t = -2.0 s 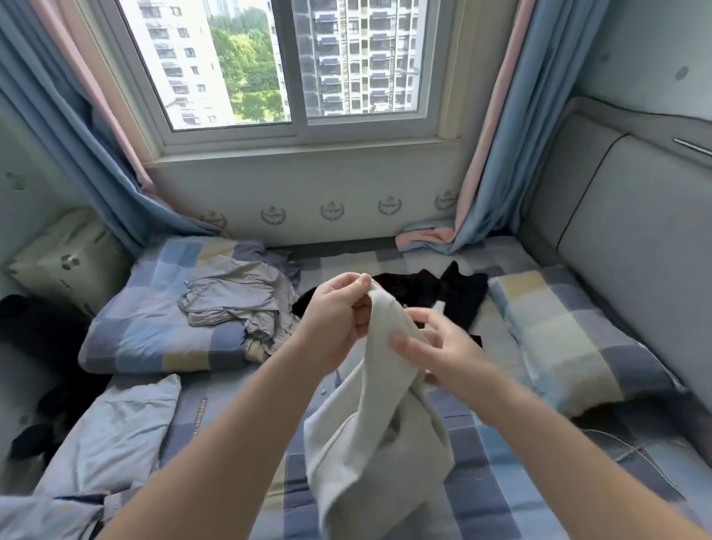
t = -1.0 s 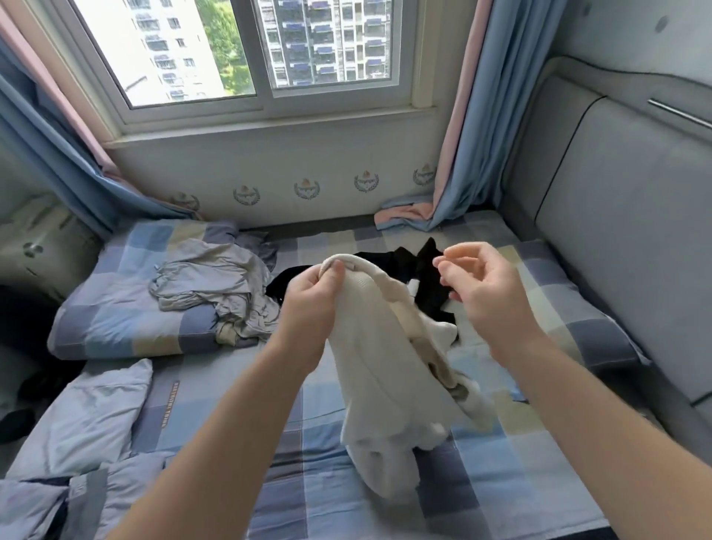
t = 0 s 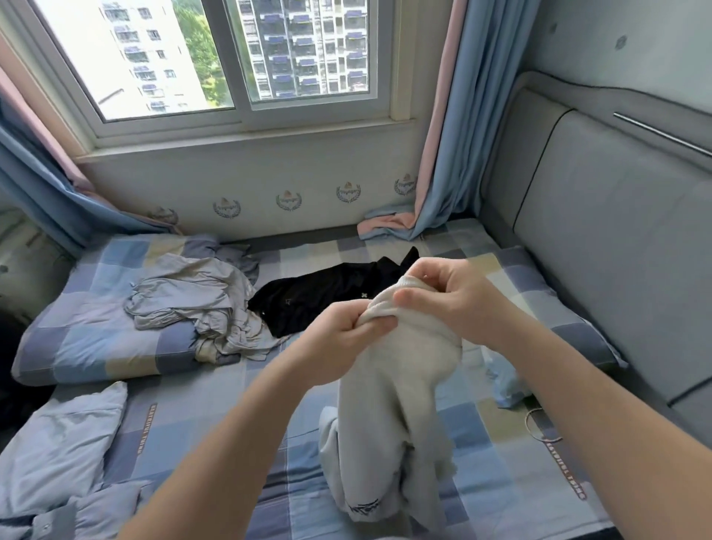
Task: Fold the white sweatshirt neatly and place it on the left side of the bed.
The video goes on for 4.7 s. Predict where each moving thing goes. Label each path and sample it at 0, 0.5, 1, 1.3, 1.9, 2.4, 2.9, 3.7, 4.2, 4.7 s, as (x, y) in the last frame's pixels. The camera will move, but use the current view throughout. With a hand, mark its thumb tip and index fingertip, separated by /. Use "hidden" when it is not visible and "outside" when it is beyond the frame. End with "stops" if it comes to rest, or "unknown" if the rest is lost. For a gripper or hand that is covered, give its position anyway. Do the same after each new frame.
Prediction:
white sweatshirt: (389, 395) (363, 394) (374, 409) (354, 374) (428, 386) (356, 380) (340, 338) (404, 337) (320, 391) (410, 399)
left hand: (399, 316)/(385, 336) (304, 269)/(301, 280) (375, 273)/(380, 302) (297, 232)/(298, 249) (395, 346)/(376, 357) (338, 221)/(338, 255) (314, 213)/(311, 207) (357, 272)/(362, 296) (324, 252)/(323, 271) (397, 376)/(389, 329)
right hand: (389, 295)/(402, 296) (406, 323)/(411, 343) (384, 361)/(380, 342) (405, 337)/(397, 344) (440, 242)/(428, 258) (422, 281)/(422, 276) (379, 282)/(379, 298) (453, 242)/(443, 242) (342, 368)/(350, 372) (412, 266)/(401, 293)

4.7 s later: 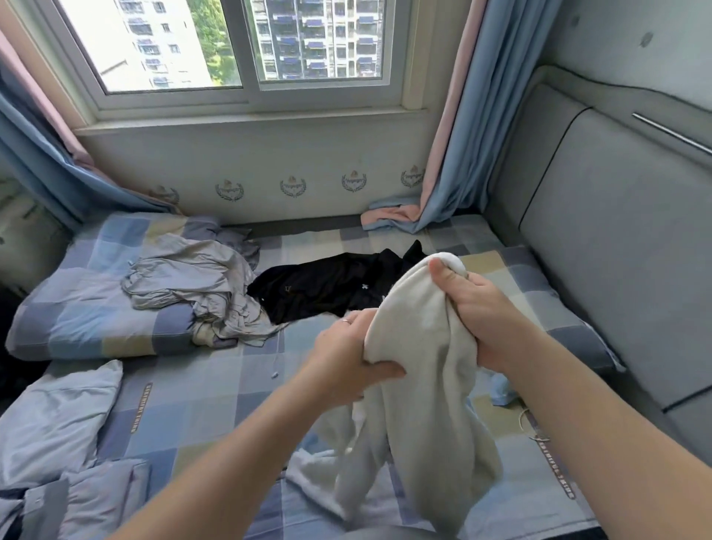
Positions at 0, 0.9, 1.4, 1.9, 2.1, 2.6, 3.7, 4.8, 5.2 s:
white sweatshirt: (417, 395) (425, 383) (417, 370) (328, 388) (333, 378) (419, 374) (389, 431) (237, 317) (131, 304)
left hand: (404, 372)/(397, 323) (407, 358)/(394, 347) (372, 276)/(361, 305) (314, 218)/(327, 228) (280, 239)/(269, 238) (365, 301)/(355, 326) (395, 367)/(375, 348) (88, 153)/(87, 174) outside
right hand: (428, 259)/(414, 287) (462, 246)/(443, 257) (477, 253)/(478, 258) (354, 371)/(354, 368) (391, 309)/(390, 324) (429, 241)/(438, 265) (377, 307)/(381, 335) (315, 194)/(320, 208) (216, 197)/(221, 183)

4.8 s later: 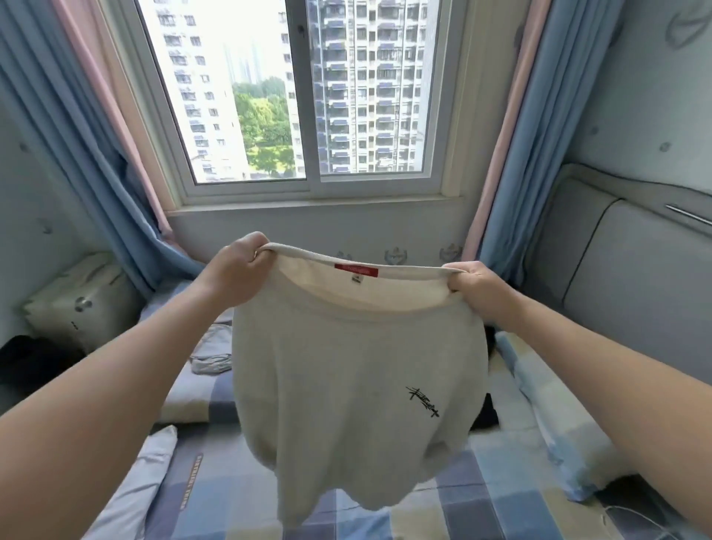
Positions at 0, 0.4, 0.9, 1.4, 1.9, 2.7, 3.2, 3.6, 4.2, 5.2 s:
white sweatshirt: (362, 384) (286, 368) (289, 428) outside outside (338, 506) (338, 506) (338, 506) (338, 518) (337, 530)
left hand: (269, 247)/(266, 262) (198, 272)/(171, 259) (125, 275)/(115, 305) (122, 447)/(137, 495) (211, 385)/(202, 414) (304, 442)/(297, 427) outside outside outside outside
right hand: (445, 281)/(446, 291) (386, 284)/(384, 273) (440, 248)/(442, 269) (602, 415)/(588, 443) (474, 363)/(480, 383) (352, 432)/(362, 411) (395, 530)/(401, 501) outside outside outside

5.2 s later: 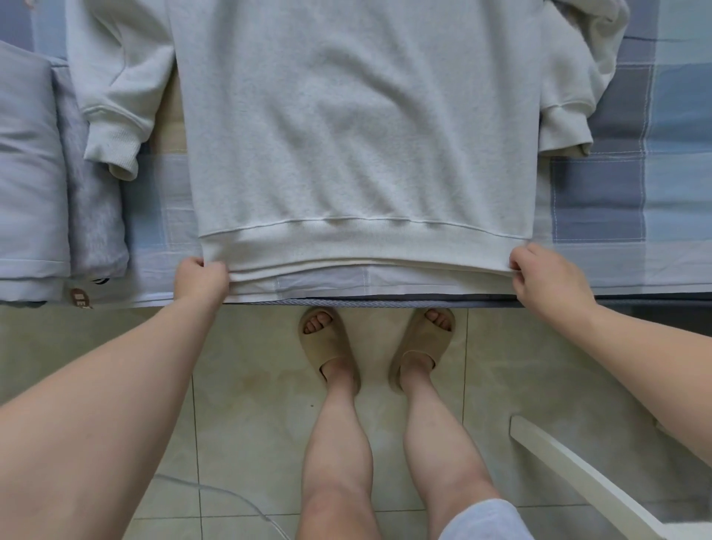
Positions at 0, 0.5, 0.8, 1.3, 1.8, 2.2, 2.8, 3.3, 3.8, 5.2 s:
white sweatshirt: (362, 72) (368, 72) (369, 37) (409, 22) (396, 37) outside (482, 10) (440, 21) (381, 58) (381, 58)
left hand: (222, 266)/(220, 270) (215, 269)/(200, 277) (252, 240)/(228, 227) (510, 119)/(488, 107) (551, 105)/(538, 82) (618, 61)/(613, 22) (688, 48)/(692, 24) (687, 35)/(698, 29) outside outside
right hand: (523, 275)/(521, 272) (521, 288)/(517, 286) (540, 268)/(531, 246) (666, 110)/(657, 101) (580, 115)/(580, 121) outside outside outside outside outside

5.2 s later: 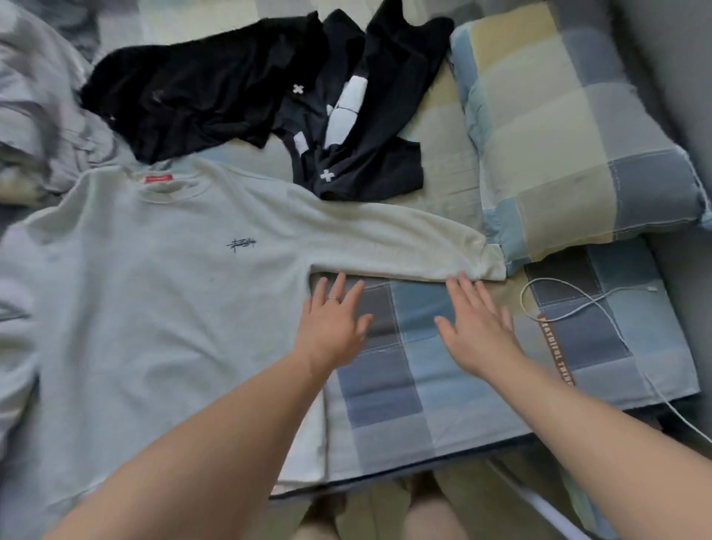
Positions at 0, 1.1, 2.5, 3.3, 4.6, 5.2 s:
white sweatshirt: (184, 323) (184, 323) outside outside outside outside
left hand: (367, 311)/(358, 277) outside outside outside outside outside
right hand: (439, 311)/(451, 271) outside outside outside outside outside

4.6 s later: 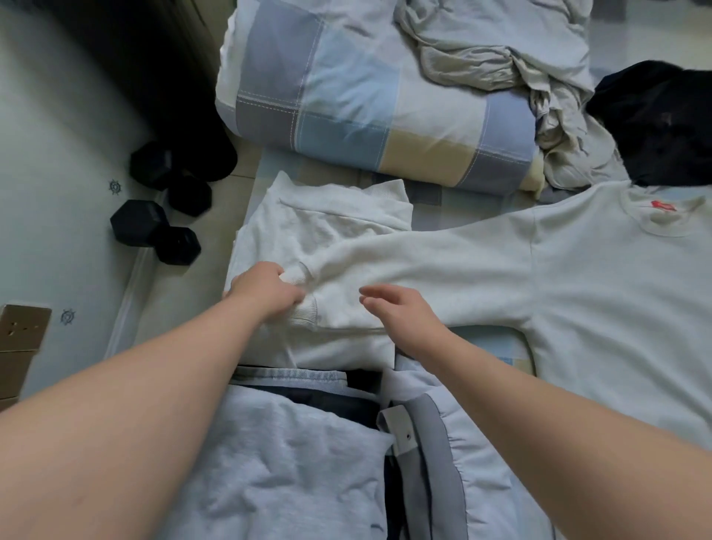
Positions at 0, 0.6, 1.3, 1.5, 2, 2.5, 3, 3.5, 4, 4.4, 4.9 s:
white sweatshirt: (617, 334) outside outside outside outside outside outside outside outside outside outside
left hand: (304, 293)/(285, 293) (687, 265)/(708, 271) outside outside outside outside outside outside outside outside outside
right hand: (365, 301)/(356, 290) outside/(680, 265) outside outside outside outside outside outside outside outside outside

